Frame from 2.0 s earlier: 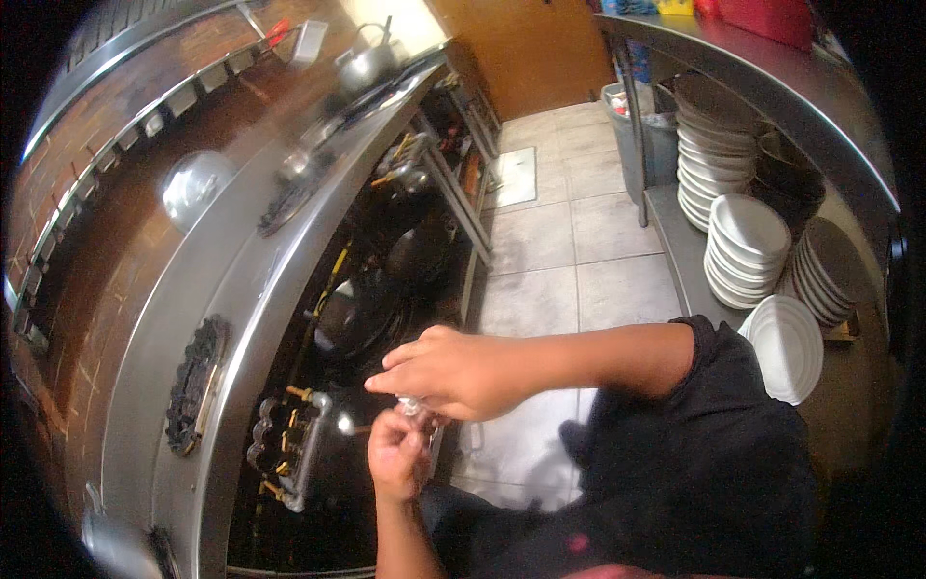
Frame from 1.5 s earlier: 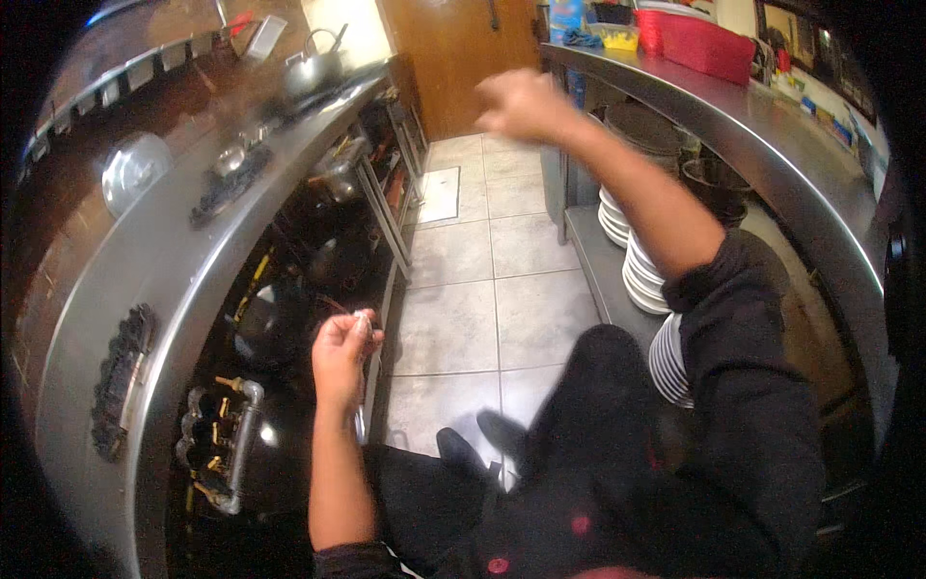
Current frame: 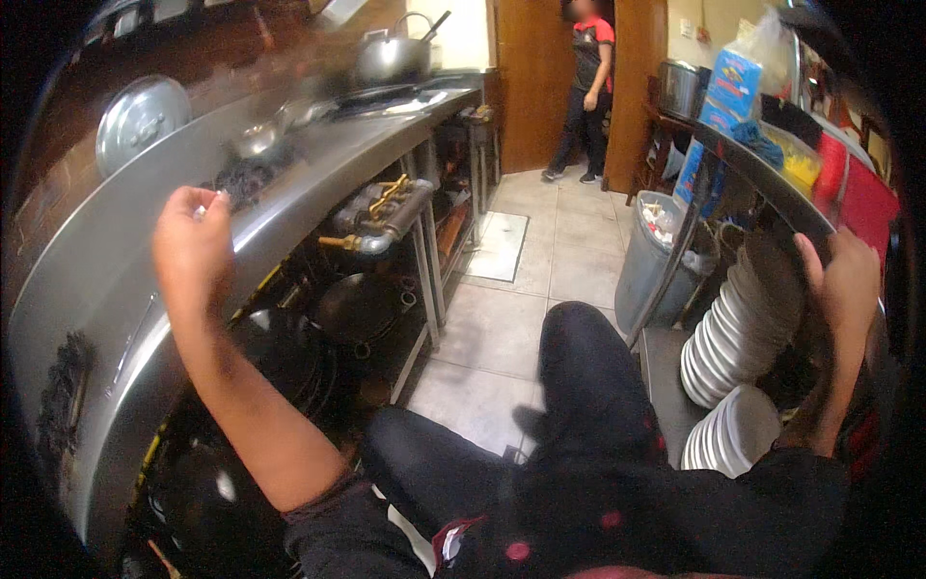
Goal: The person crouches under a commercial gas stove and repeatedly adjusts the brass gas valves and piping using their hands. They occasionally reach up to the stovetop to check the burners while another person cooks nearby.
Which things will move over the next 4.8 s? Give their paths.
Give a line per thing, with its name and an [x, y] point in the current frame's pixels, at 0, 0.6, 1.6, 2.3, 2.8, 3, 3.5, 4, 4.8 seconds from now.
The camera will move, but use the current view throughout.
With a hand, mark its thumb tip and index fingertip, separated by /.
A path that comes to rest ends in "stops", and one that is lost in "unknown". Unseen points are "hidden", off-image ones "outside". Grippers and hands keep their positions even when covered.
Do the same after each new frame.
small white wad with thin wire: [201, 211] [178, 202] [149, 264] [147, 268] [152, 263] stops
left hand: [216, 191]/[210, 210] [176, 200]/[175, 203] [136, 253]/[136, 263] stops
right hand: [815, 238]/[839, 239] [507, 121]/[505, 127] [503, 104]/[502, 110] [487, 110]/[486, 113] stops

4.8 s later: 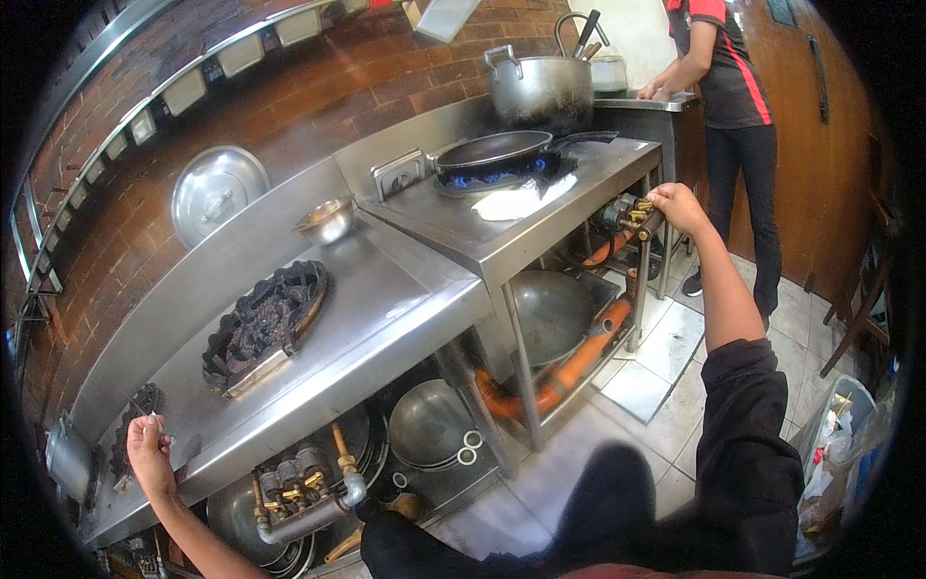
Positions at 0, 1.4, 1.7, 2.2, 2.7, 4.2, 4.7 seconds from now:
right hand: [651, 198]/[652, 202] [651, 206]/[648, 207] [653, 204]/[652, 205] [652, 204]/[652, 205] [652, 205]/[652, 206] [641, 216]/[642, 215] [642, 216]/[644, 216]

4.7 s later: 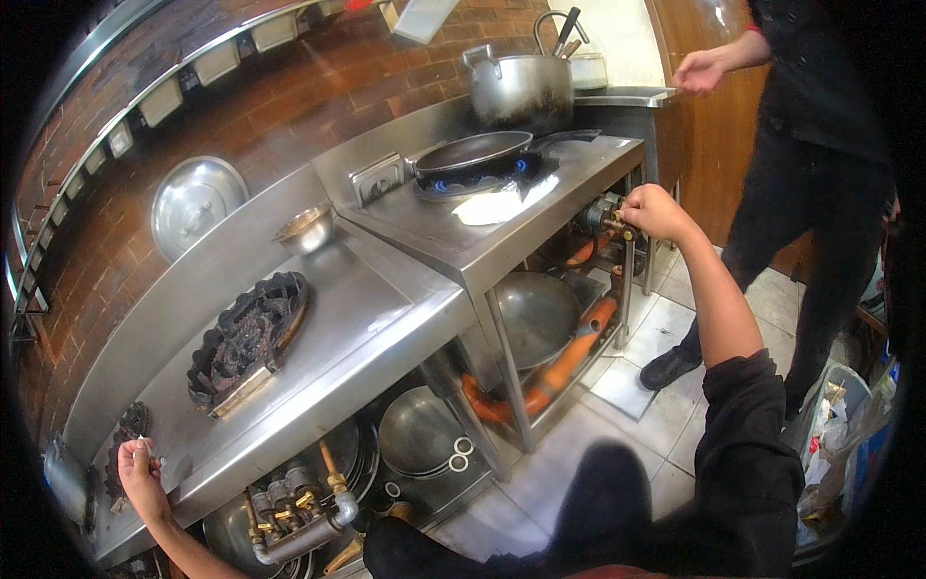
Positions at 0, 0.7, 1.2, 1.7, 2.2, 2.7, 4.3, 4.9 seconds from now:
small white wad with thin wire: [146, 444] [146, 444] [147, 443] [146, 442] [146, 442] [139, 443] outside outside
left hand: [135, 439]/[141, 447] [135, 438]/[141, 445] [136, 440]/[141, 445] [136, 439]/[141, 445] [134, 437]/[139, 442] [134, 444]/[136, 442] outside outside/[234, 578]
right hand: [626, 215]/[628, 215] [626, 215]/[628, 214] [626, 217]/[629, 216] [625, 217]/[627, 215] [630, 203]/[630, 194] [552, 362]/[560, 365] [397, 524]/[400, 528] [312, 538]/[324, 538]

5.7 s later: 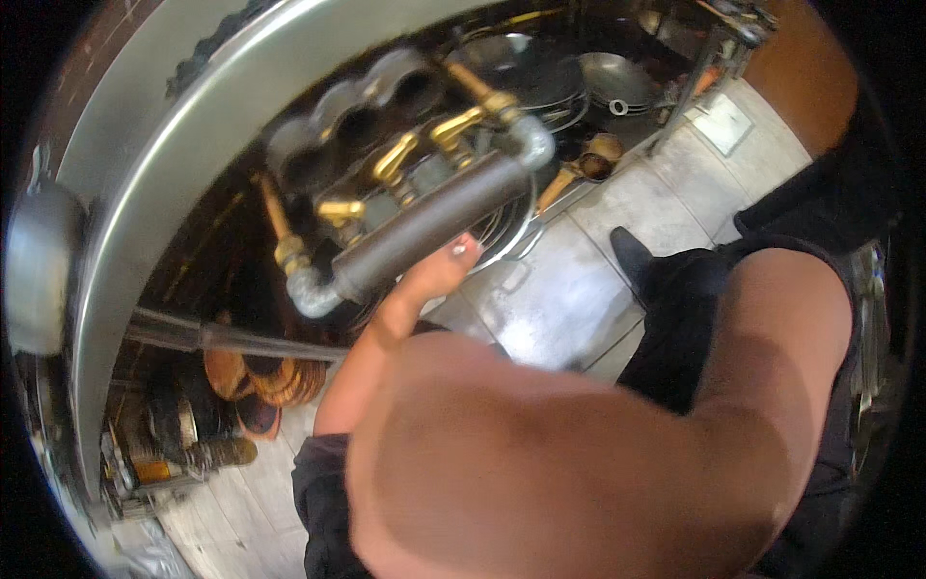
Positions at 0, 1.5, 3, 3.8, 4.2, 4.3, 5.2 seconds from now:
small white wad with thin wire: [460, 249] hidden [498, 275] [470, 273] [439, 271] [427, 270] [425, 266]
left hand: [476, 253]/[466, 253] [375, 198]/[391, 201] [471, 270]/[491, 278] [405, 138]/[414, 123] [415, 136]/[427, 116] [401, 129]/[422, 114] [315, 139]/[372, 108]
right hand: [463, 465]/[437, 426] [443, 215]/[424, 205] [486, 273]/[490, 265] [373, 229]/[413, 226] [394, 218]/[429, 260] stops

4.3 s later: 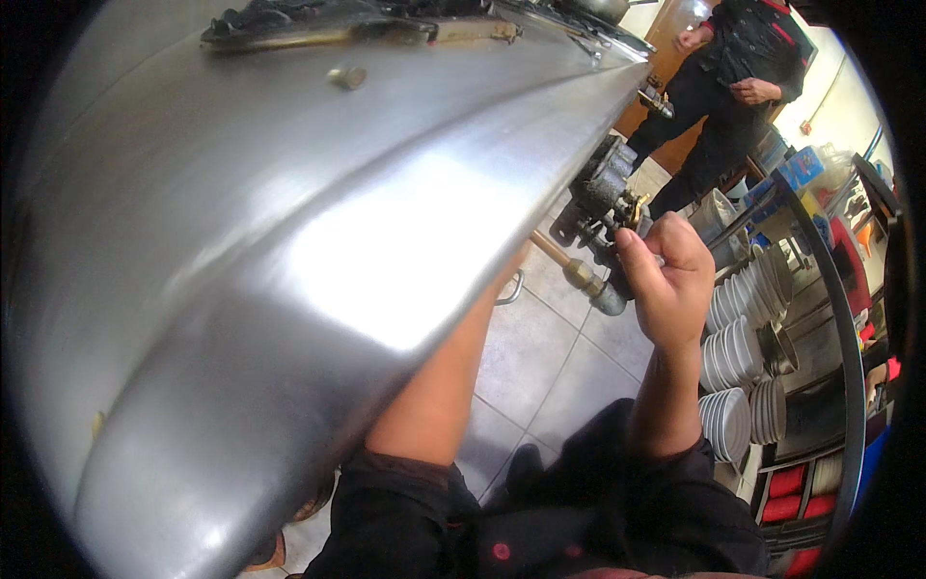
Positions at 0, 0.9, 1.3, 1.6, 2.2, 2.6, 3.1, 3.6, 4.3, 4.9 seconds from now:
small white wad with thin wire: [658, 261] [653, 260] [653, 261] [652, 261] [652, 262] [671, 291] hidden hidden hidden hidden
left hand: [529, 176]/[528, 166] [460, 165]/[506, 152] [469, 167]/[510, 154] [466, 167]/[505, 153] [465, 163]/[504, 151] [481, 178]/[499, 171] [521, 262]/[522, 255] [497, 191]/[493, 175] [480, 161]/[493, 149] [462, 154]/[500, 169]
right hand: [622, 238]/[645, 260] [617, 240]/[639, 258] [619, 240]/[640, 258] [618, 240]/[640, 258] [617, 239]/[642, 258] [678, 252]/[669, 258] [539, 284]/[531, 300] [682, 262]/[685, 243] [651, 262]/[648, 246] [652, 260]/[648, 246]

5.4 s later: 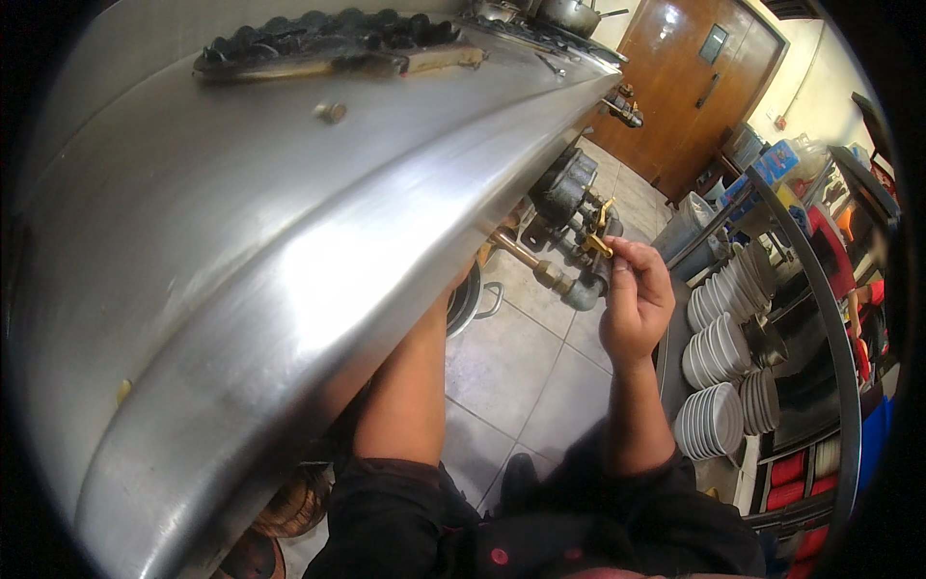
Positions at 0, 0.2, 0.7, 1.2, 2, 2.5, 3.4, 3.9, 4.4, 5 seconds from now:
left hand: [451, 172]/[482, 198] [453, 180]/[479, 205] [446, 171]/[482, 166] [444, 175]/[478, 167] [448, 180]/[483, 171] [454, 178]/[488, 171] [451, 208]/[450, 193] [466, 220]/[466, 202] [437, 202]/[445, 195] [458, 220]/[456, 199]
right hand: [620, 262]/[615, 248] [621, 263]/[614, 250] [621, 263]/[616, 251] [620, 264]/[614, 250] [621, 263]/[615, 249] [619, 262]/[614, 249] [598, 272]/[597, 250] stops

